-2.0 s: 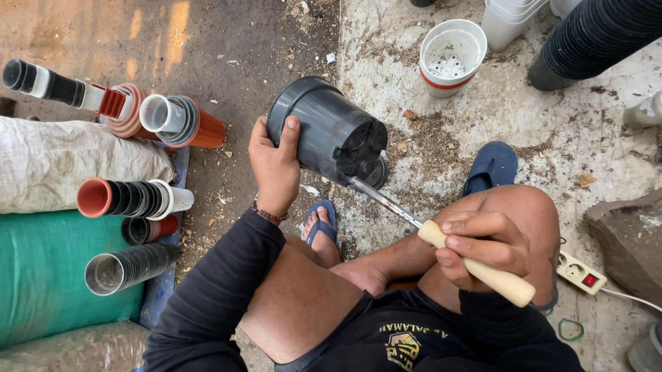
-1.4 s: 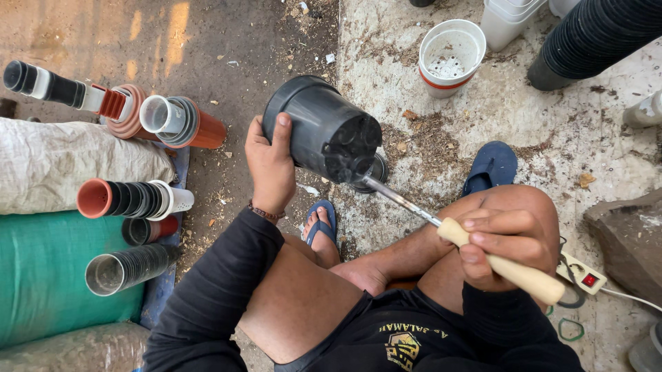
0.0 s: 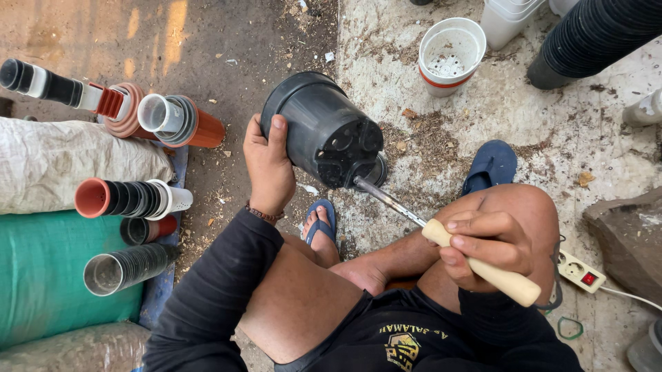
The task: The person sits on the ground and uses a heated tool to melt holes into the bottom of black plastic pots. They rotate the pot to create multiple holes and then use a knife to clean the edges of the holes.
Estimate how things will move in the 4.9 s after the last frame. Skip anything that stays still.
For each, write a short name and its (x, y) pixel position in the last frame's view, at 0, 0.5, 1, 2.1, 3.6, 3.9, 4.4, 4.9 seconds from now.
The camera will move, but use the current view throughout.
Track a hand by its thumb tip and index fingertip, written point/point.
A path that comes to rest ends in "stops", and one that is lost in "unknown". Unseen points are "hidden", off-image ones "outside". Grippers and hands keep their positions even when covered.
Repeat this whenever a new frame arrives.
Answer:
soldering iron with wooden handle: (443, 239) (460, 230) (453, 228) (462, 224) (467, 226) (466, 225) stops
left hand: (274, 118)/(282, 117) (267, 117)/(275, 119) (266, 119)/(272, 123) (260, 117)/(271, 121) (269, 117)/(276, 124) stops
right hand: (447, 244)/(462, 238) (464, 236)/(481, 233) (455, 236)/(472, 232) (471, 235)/(486, 231) (474, 238)/(492, 235) (468, 237)/(490, 232) (459, 239)/(479, 235) (459, 234)/(478, 230)

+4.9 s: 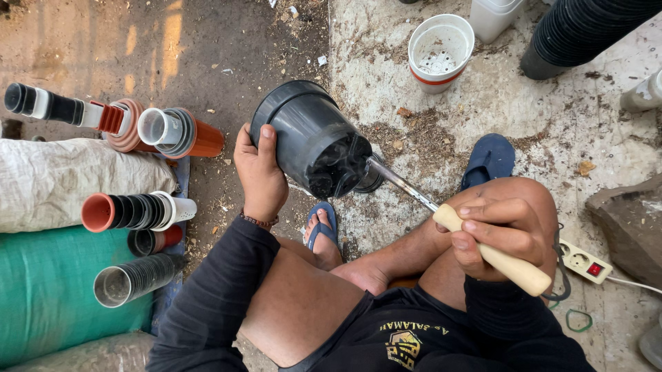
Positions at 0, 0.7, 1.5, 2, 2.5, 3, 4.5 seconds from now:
right hand: (453, 232)/(471, 227) (468, 239)/(483, 233) (463, 232)/(484, 228) (452, 236)/(469, 231) stops

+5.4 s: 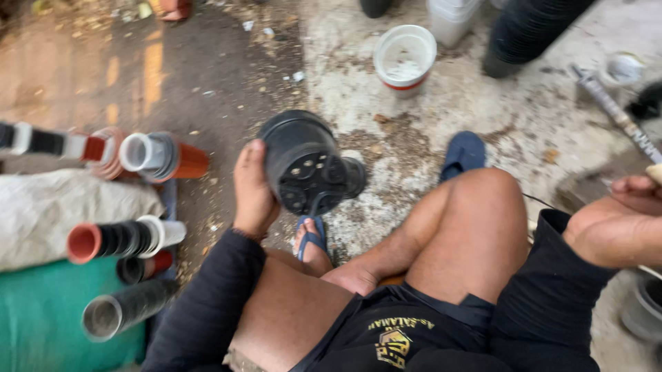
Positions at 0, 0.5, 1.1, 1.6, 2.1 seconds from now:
black plastic pot: (303, 162) (273, 155) (261, 149) (283, 151) (307, 144)
soldering iron with wooden handle: (643, 147) outside outside (650, 209) (650, 209)
left hand: (253, 145)/(267, 142) (227, 147)/(260, 141) (234, 142)/(254, 127) (237, 139)/(269, 126) (254, 128)/(282, 122)
right hand: outside/(661, 176) outside outside/(661, 212) outside outside

